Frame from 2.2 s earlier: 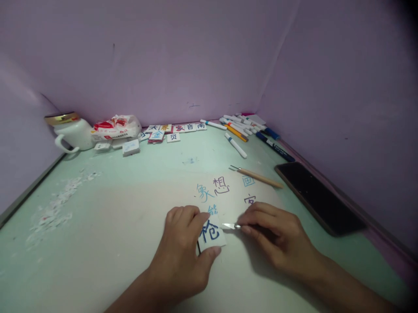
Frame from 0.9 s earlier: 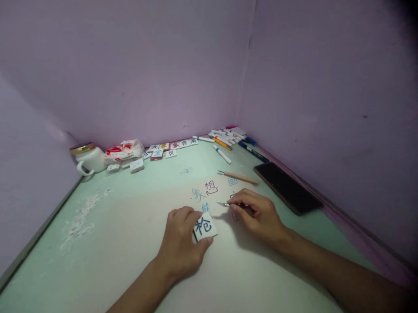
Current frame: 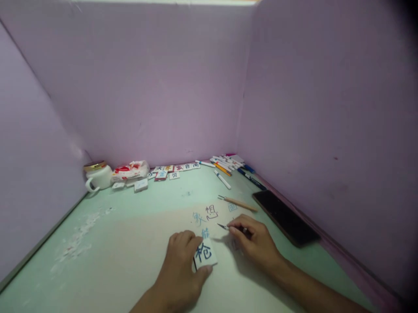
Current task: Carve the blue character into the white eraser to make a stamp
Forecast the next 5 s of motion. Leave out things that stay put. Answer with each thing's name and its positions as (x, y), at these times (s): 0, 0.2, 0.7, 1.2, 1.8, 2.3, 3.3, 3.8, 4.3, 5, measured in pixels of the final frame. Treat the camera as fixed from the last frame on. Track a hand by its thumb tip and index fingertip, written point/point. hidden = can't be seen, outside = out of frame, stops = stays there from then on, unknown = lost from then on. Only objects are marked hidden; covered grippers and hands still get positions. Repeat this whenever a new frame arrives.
white eraser block with blue character: (204, 254) (207, 266) (208, 261) stops
silver craft knife: (240, 230) (243, 242) (239, 243) (250, 247) (251, 236) (244, 234) (243, 240) (245, 243) stops
right hand: (233, 232)/(230, 236) (232, 233)/(230, 239) (236, 241)/(234, 241) (236, 233)/(231, 226) (236, 230)/(240, 246) (226, 239)/(227, 244) (227, 247)/(223, 253) (228, 248)/(226, 258) stops

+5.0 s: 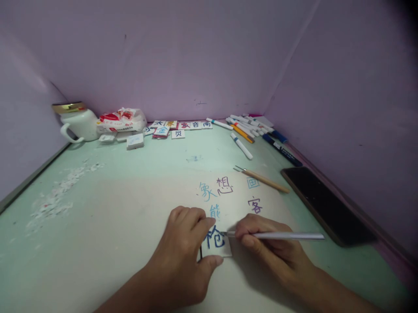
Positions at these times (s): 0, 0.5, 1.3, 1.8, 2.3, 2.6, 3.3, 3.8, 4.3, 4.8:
white eraser block with blue character: (216, 240) (215, 241) (223, 241) (216, 237) (215, 237) (216, 238) (215, 236) (215, 231) stops
silver craft knife: (274, 236) (274, 228) (287, 205) (283, 210) (277, 216) (276, 215) (277, 215) (295, 234) (279, 212) (277, 223)
left hand: (211, 252)/(217, 225) (212, 251)/(218, 226) (211, 244)/(222, 226) (212, 251)/(214, 225) (213, 252)/(213, 225) (209, 260)/(211, 221) (205, 256)/(211, 224) (205, 246)/(206, 216) (212, 247)/(210, 218) (207, 246)/(211, 218)
right hand: (244, 234)/(240, 245) (247, 229)/(242, 240) (269, 200)/(259, 210) (263, 204)/(254, 216) (252, 214)/(250, 232) (252, 210)/(250, 228) (259, 212)/(252, 225) (265, 225)/(253, 222) (258, 210)/(245, 223) (248, 217)/(245, 230)

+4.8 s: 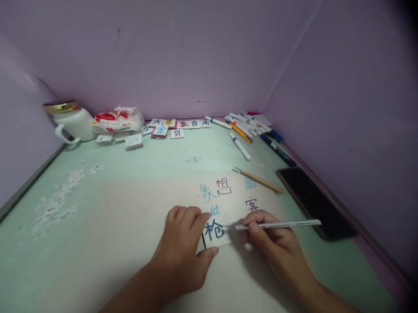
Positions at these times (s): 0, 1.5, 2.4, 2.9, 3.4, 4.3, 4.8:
white eraser block with blue character: (215, 231) (215, 231) (217, 240) stops
silver craft knife: (273, 225) (239, 220) stops
wooden-handled carving gouge: (258, 180) (258, 180) (249, 233) (247, 234) (244, 238) (244, 238) (251, 238)
left hand: (209, 244)/(212, 219) (206, 239)/(211, 216) (209, 253)/(220, 226) stops
right hand: (247, 219)/(244, 230) (250, 190)/(235, 181) (246, 230)/(240, 231) (253, 233)/(236, 230) (253, 236)/(235, 235) (252, 235)/(237, 235) (258, 239)/(245, 242)

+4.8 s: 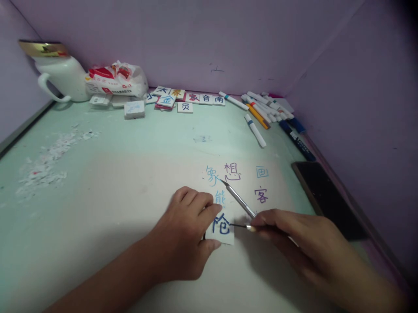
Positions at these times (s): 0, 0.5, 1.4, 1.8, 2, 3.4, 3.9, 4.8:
white eraser block with blue character: (220, 226) (220, 226) (220, 226) (220, 225) (220, 225) (220, 224) (219, 223) (212, 224)
wooden-handled carving gouge: (260, 230) (258, 238) (249, 230) (248, 231) (247, 230) (276, 227) (265, 225) (263, 217)
left hand: (213, 238)/(223, 214) (213, 238)/(223, 213) (213, 237)/(223, 214) (213, 237)/(223, 215) (213, 237)/(223, 217) (201, 234)/(226, 208) (215, 237)/(223, 207) (219, 239)/(207, 222)
right hand: (269, 231)/(254, 233) (262, 235)/(247, 237) (260, 226)/(239, 228) (270, 231)/(243, 231) (263, 226)/(240, 230) (270, 224)/(258, 221) (261, 223)/(251, 218) (260, 217)/(248, 214)

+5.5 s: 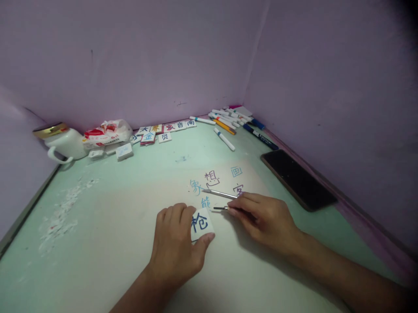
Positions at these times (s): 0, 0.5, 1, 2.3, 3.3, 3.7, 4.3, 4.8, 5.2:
wooden-handled carving gouge: (238, 210) (229, 216) (229, 221) (231, 228) (230, 230) (228, 230) (226, 227) (227, 226) (236, 222)
left hand: (206, 230)/(197, 214) (202, 231)/(202, 211) (206, 233)/(205, 211) (206, 234)/(200, 213) (200, 238)/(203, 213) (200, 236)/(202, 213) (202, 235)/(202, 216) stops
right hand: (233, 212)/(228, 212) (229, 214)/(224, 216) (227, 219)/(222, 221) (231, 224)/(229, 229) (237, 230)/(224, 225) (242, 231)/(224, 225) (240, 230)/(223, 223) (237, 227)/(223, 224) (239, 221)/(227, 218)

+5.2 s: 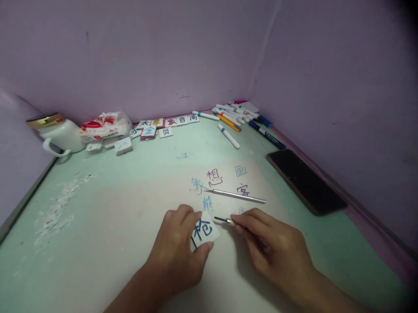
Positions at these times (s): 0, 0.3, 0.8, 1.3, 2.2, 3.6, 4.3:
wooden-handled carving gouge: (239, 224) (239, 222) (237, 234) (237, 229) (250, 221) (237, 247) (234, 248)
left hand: (203, 238)/(203, 217) (198, 241)/(209, 213) (201, 242)/(210, 214) (203, 240)/(210, 213) (201, 226)/(195, 208) (204, 253)/(208, 225) (203, 253)/(205, 228)
right hand: (242, 224)/(229, 220) (246, 223)/(231, 219) (246, 232)/(230, 232) (244, 228)/(230, 229) (246, 219)/(235, 217) (244, 246)/(230, 246) (242, 249)/(229, 248)

